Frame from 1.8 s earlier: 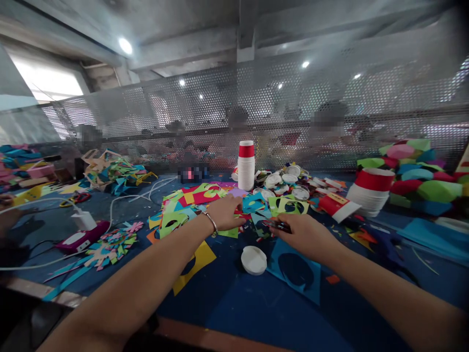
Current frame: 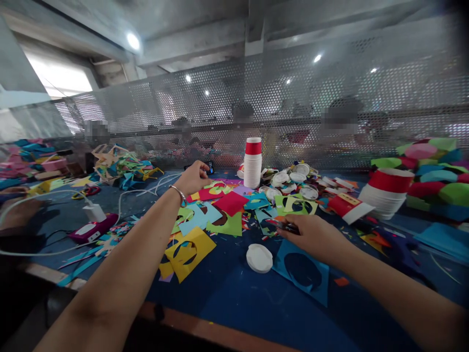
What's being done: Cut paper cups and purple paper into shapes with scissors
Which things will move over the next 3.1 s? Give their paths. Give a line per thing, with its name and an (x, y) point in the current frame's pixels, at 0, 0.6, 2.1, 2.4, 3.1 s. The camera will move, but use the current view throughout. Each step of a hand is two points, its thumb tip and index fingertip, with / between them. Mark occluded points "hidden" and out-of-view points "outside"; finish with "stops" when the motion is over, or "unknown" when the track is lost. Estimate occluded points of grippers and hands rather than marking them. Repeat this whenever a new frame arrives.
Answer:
small dark scissors: (286, 226) (284, 227) (284, 227) (285, 228) (277, 217)
light blue paper rectangle: (210, 213) (210, 213) (185, 182) (194, 184) (221, 191)
brown paper rectangle: hidden hidden (202, 197) (212, 201) (245, 218)
left hand: (210, 182)/(209, 171) (210, 225)/(207, 214) (192, 190)/(185, 190) unknown
right hand: (280, 229)/(284, 232) (278, 230)/(283, 231) (277, 229)/(280, 230) (277, 230)/(281, 230) (268, 215)/(277, 231)

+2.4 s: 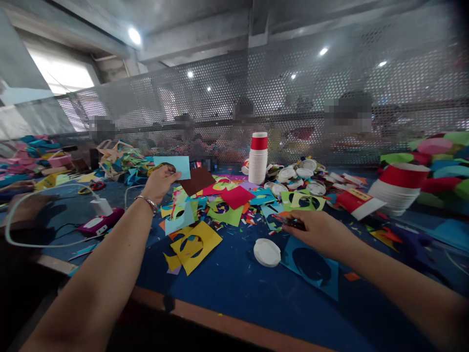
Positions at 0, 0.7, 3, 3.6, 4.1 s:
small dark scissors: (292, 223) (286, 212) (297, 215) (294, 221) (294, 221)
light blue paper rectangle: (200, 179) (228, 185) hidden hidden hidden
brown paper rectangle: (218, 196) (253, 212) (205, 231) stops
light green paper scrap: (226, 183) hidden (219, 182) (211, 177) (202, 168)
right hand: (285, 225)/(289, 226) (277, 210)/(286, 226) (286, 217)/(291, 225) (288, 222)/(287, 226) (291, 224)/(287, 226)

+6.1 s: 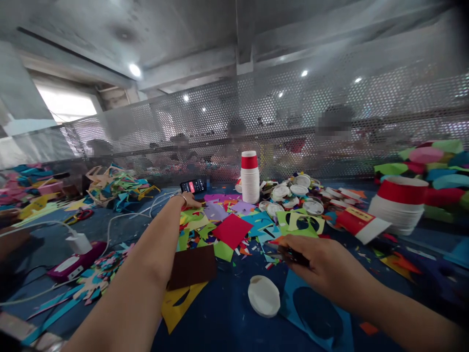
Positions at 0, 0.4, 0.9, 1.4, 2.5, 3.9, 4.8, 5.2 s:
small dark scissors: (291, 254) (292, 255) (293, 253) (292, 256) (300, 246) (291, 233) (284, 253) (297, 239)
brown paper rectangle: hidden hidden (196, 190) (154, 262) hidden (156, 263) stops
purple paper sheet: (243, 208) (243, 208) (243, 208) (243, 208) (243, 201) (258, 237) (252, 236) (260, 234)
right hand: (293, 258)/(281, 254) (293, 257)/(283, 256) (294, 256)/(284, 254) (293, 261)/(284, 259) (298, 249)/(297, 253) (280, 238)/(293, 251) (276, 258)/(270, 246) (277, 238)/(285, 247)

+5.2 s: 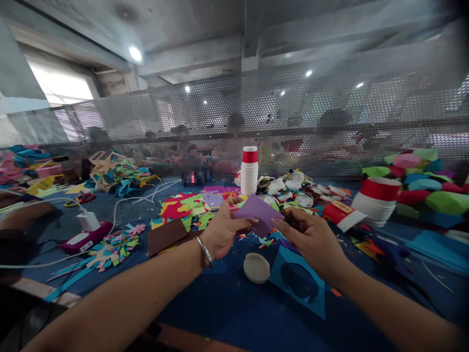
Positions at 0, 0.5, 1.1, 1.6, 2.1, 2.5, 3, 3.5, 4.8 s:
small dark scissors: (289, 220) (278, 215) (278, 215) (279, 219) (280, 220) (280, 220) (279, 220) (279, 220) hidden
purple paper sheet: (258, 215) (247, 211) (245, 207) (252, 214) (253, 215) (253, 215) (253, 216) (254, 219) (270, 243)
left hand: (263, 221)/(250, 204) (251, 210)/(249, 203) (247, 207)/(246, 199) (255, 214)/(254, 208) (257, 214)/(254, 208) (257, 215)/(255, 206) (258, 216)/(255, 211) (259, 215)/(257, 217) (278, 237)/(273, 241)
right hand: (273, 218)/(278, 227) (274, 217)/(275, 226) (276, 216)/(277, 227) (273, 219)/(278, 232) (273, 220)/(278, 235) (272, 221)/(279, 235) (271, 221)/(283, 238) (272, 220)/(282, 238) (269, 223)/(275, 241)

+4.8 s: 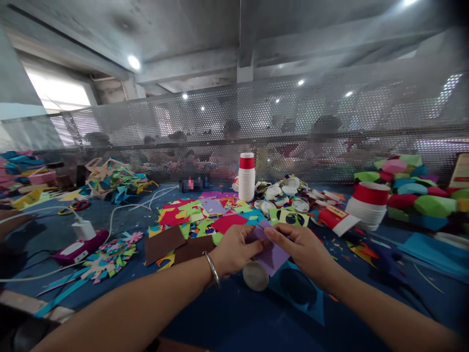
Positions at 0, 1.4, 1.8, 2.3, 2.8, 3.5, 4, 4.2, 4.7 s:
small dark scissors: hidden hidden (276, 235) (276, 235) (286, 223) (277, 225) stops
purple paper sheet: (269, 248) (270, 259) (241, 221) (236, 214) (237, 214) (246, 221) (252, 227) stops
purple paper strip: hidden hidden (273, 238) (273, 241) (277, 247) stops
left hand: (276, 243)/(272, 246) (277, 254)/(273, 253) (248, 219)/(244, 216) (243, 214)/(239, 209) (242, 214)/(241, 209) (250, 220)/(250, 218) (257, 226)/(261, 223) (257, 227)/(262, 224) (257, 226)/(258, 222)
right hand: (267, 229)/(273, 247) (265, 228)/(272, 248) (267, 234)/(274, 240) (280, 242)/(276, 234) (294, 231)/(285, 222) (272, 230)/(265, 224) (271, 233)/(265, 229) stops

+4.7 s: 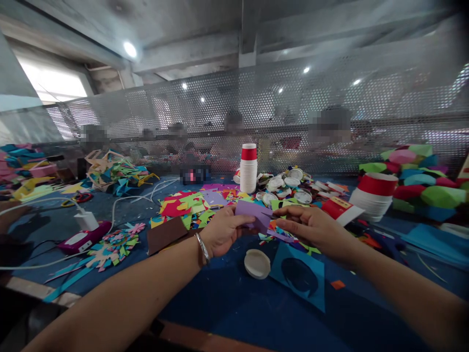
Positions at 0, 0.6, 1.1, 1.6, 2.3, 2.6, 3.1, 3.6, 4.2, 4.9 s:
purple paper sheet: (253, 215) (255, 215) (256, 218) (257, 217) (256, 218) (256, 217) (259, 223) (264, 227) (265, 225) (276, 241)
left hand: (260, 217)/(260, 213) (261, 216)/(261, 212) (262, 217)/(264, 214) (261, 217)/(264, 214) (265, 217)/(265, 213) (264, 218)/(266, 214) (268, 222)/(271, 219) (268, 221)/(270, 221) (267, 219)/(267, 221) (278, 227)/(275, 230)
right hand: (275, 221)/(269, 218) (274, 222)/(271, 221) (274, 221)/(270, 222) (275, 221)/(271, 222) (275, 222)/(271, 222) (274, 222)/(270, 224) (274, 224)/(272, 229) (272, 224)/(269, 227) (273, 222)/(270, 226) (270, 226)/(265, 224)

